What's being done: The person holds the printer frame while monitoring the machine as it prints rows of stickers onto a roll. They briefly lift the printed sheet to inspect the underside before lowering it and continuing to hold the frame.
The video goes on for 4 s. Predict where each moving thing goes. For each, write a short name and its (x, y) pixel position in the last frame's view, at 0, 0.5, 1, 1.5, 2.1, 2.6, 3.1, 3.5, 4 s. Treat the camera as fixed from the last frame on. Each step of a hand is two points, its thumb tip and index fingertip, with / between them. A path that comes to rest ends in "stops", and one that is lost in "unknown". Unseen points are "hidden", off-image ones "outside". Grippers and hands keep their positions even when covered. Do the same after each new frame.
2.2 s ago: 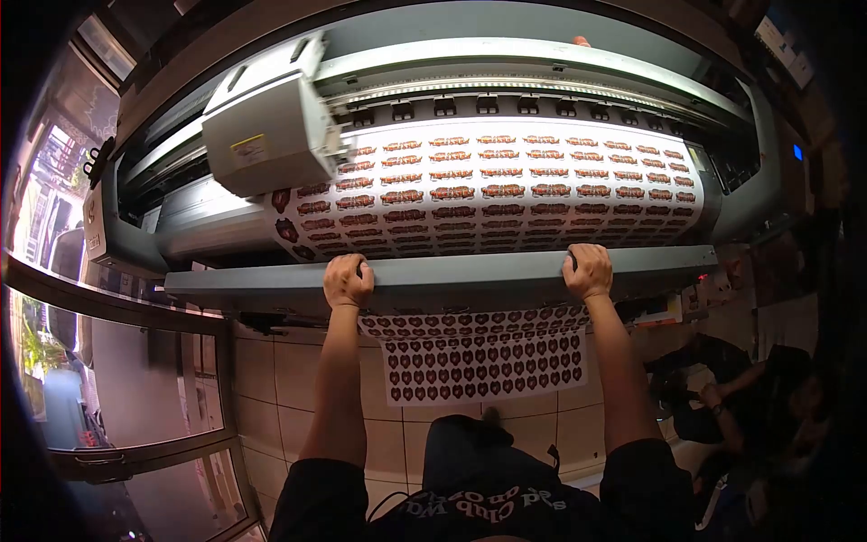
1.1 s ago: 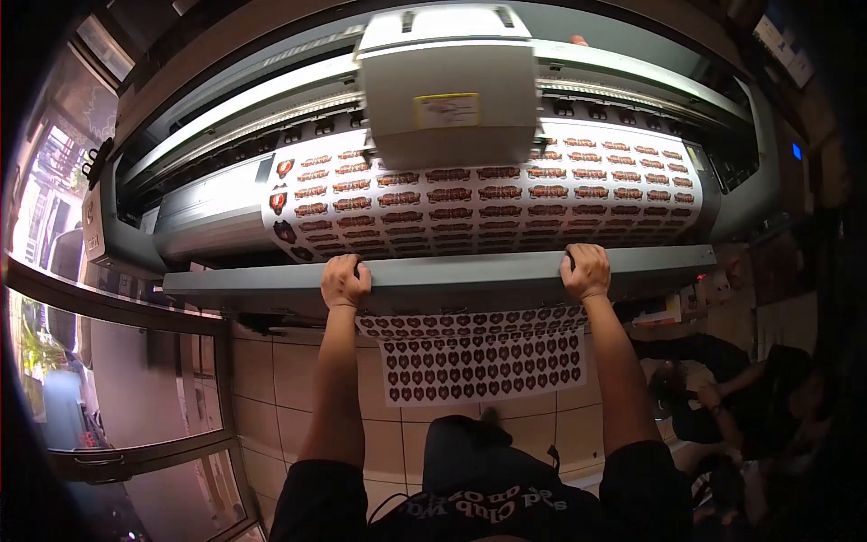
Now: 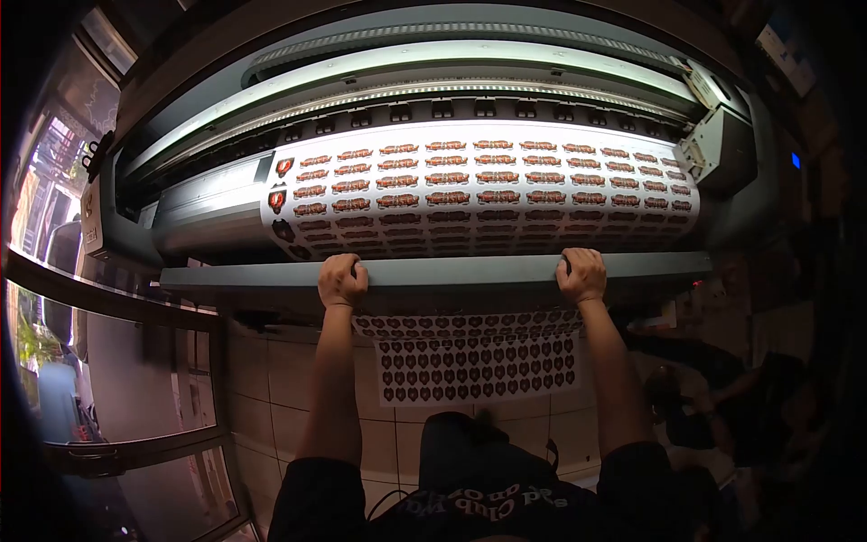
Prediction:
left hand: (358, 264)/(356, 260) (359, 264)/(357, 261) (367, 262)/(360, 260) (405, 259)/(387, 264) stops

